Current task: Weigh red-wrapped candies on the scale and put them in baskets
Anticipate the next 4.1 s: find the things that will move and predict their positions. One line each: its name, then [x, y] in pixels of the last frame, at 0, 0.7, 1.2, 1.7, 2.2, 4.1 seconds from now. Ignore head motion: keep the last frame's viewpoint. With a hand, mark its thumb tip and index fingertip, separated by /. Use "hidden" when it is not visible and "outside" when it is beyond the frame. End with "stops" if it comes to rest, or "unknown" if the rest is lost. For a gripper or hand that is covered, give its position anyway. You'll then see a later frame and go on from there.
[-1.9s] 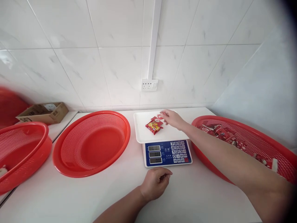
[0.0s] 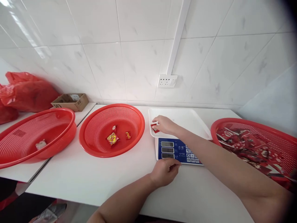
small red candy with white label: [155, 127] [154, 128] [152, 122] [122, 138] stops
left hand: [177, 166]/[182, 166] [179, 172]/[186, 171] [181, 175]/[188, 174] [181, 173]/[188, 174] [191, 178]/[195, 178] [186, 177]/[188, 176]
right hand: [152, 125]/[151, 123] [157, 123]/[155, 124] [150, 126]/[147, 123] [206, 127]/[200, 117] [243, 139]/[239, 132] [249, 145]/[248, 144]

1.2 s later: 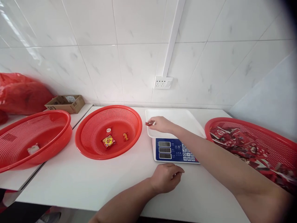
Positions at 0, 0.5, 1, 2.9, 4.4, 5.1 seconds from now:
small red candy with white label: [150, 123] [120, 140] stops
left hand: [179, 174]/[185, 173] [179, 173]/[185, 173] [188, 177]/[192, 177] [184, 176]/[185, 175] [181, 177]/[187, 176] [184, 181]/[190, 180]
right hand: [148, 127]/[145, 123] [201, 127]/[196, 118] [235, 138]/[231, 131] [240, 144]/[240, 142] [183, 114]/[182, 111] [182, 114]/[181, 114]

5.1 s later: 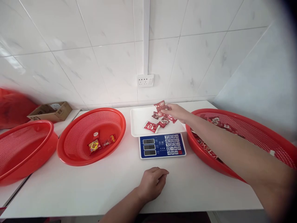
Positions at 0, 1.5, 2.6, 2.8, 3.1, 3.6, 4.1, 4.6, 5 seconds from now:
red candy packet with white print: [171, 118] [171, 118] [159, 117] [170, 111] [226, 124] hidden hidden hidden hidden
red polka-dot candy packet: [161, 107] [175, 179] [176, 176] [176, 176] [178, 175] [179, 177] [180, 179] hidden hidden
left hand: [164, 175]/[170, 174] [169, 171]/[169, 171] [157, 121]/[161, 114] [173, 116]/[171, 107] [237, 127]/[237, 122] [255, 153]/[249, 145] [237, 127]/[237, 122] [234, 141]/[233, 136] [248, 145]/[249, 147]
right hand: [161, 111]/[161, 111] [172, 180]/[164, 167] [177, 181]/[170, 179] [178, 181]/[171, 179] [179, 181]/[176, 181] [176, 185]/[174, 183] [181, 187]/[177, 183] [180, 185]/[176, 184] [182, 186]/[179, 185]

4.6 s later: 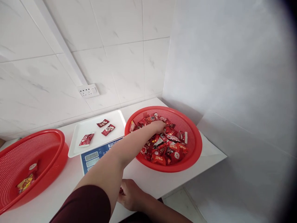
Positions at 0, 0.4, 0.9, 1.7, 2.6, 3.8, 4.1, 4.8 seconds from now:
red polka-dot candy packet: hidden hidden hidden [113, 189] [113, 189] [110, 190] [107, 183] [109, 185]
bright red candy with yellow lettering: hidden hidden hidden hidden [102, 125] [88, 142] [88, 142] hidden
left hand: [165, 133]/[166, 128] [172, 134]/[174, 135] [170, 141]/[178, 139] [165, 126]/[167, 124] [103, 123]/[105, 119] [102, 192]/[108, 177] [95, 174]/[103, 162] [97, 137]/[103, 135]
right hand: [113, 196]/[113, 195] [113, 197]/[114, 196] [115, 199]/[114, 198] [112, 198]/[112, 196] [110, 194]/[109, 193] [106, 192]/[106, 195] [107, 180]/[105, 182] [108, 181]/[106, 183]

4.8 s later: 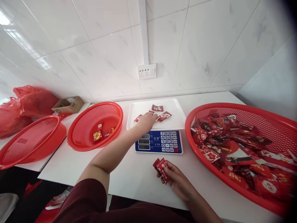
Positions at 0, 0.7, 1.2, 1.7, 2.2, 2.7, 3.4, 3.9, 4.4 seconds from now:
red packet with white edge: [138, 118] [138, 118] [138, 118] [142, 118] [152, 162] [147, 163] [140, 165] stops
red polka-dot candy packet: [162, 169] [167, 173] [172, 164] [168, 166] [174, 160] [166, 164] [170, 156] [165, 162] [162, 158]
bright red candy with yellow lettering: hidden hidden [165, 171] [164, 178] [167, 168] [158, 175] [163, 165] [155, 168] [149, 160]
dark red candy with black patch: [157, 165] hidden hidden [159, 164] [166, 156] [159, 157] [145, 120] [139, 117] [139, 117]
small red and white candy: hidden hidden hidden [170, 169] [175, 164] [169, 171] [172, 161] [165, 167] hidden
left hand: [151, 119]/[155, 119] [163, 168]/[170, 171] [168, 155]/[171, 152] [142, 122]/[144, 113] [148, 167]/[156, 158] [162, 162]/[159, 148] [142, 119]/[140, 109] [165, 181]/[163, 157] [157, 166]/[161, 156]
right hand: [163, 166]/[158, 166] [170, 162]/[162, 156] [167, 167]/[166, 159] [165, 174]/[162, 159] [168, 165]/[170, 154] [161, 172]/[162, 155] [165, 162]/[168, 145] [159, 166]/[161, 153] [157, 161]/[160, 148]

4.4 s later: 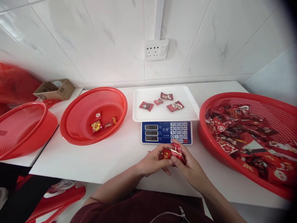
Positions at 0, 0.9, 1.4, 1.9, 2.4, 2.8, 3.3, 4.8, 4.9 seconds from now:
dark red packet with white picture: [175, 107] [171, 108] [177, 143] [166, 150] [165, 148] [169, 152] [173, 157] hidden hidden
red polka-dot candy packet: [176, 151] [152, 150] [146, 145] [149, 144] [147, 143] [146, 143] [159, 165] stops
bright red candy with yellow lettering: [166, 155] hidden hidden hidden hidden [157, 143] hidden [167, 109] [167, 109]
small red and white candy: hidden hidden hidden hidden [157, 151] [164, 111] [159, 109] stops
left hand: [175, 161]/[175, 149] [156, 143]/[160, 147] [146, 136]/[153, 140] [142, 132]/[152, 138] [143, 133]/[153, 136] [141, 133]/[150, 135] [157, 148]/[172, 156] [157, 148]/[171, 158] [157, 148]/[171, 158]
right hand: [171, 155]/[171, 139] [171, 109]/[165, 102] [175, 135]/[171, 135] [157, 150]/[155, 144] [157, 147]/[155, 145] [165, 116]/[169, 108] [162, 155]/[162, 151] [167, 95]/[166, 97] [167, 96]/[166, 98]

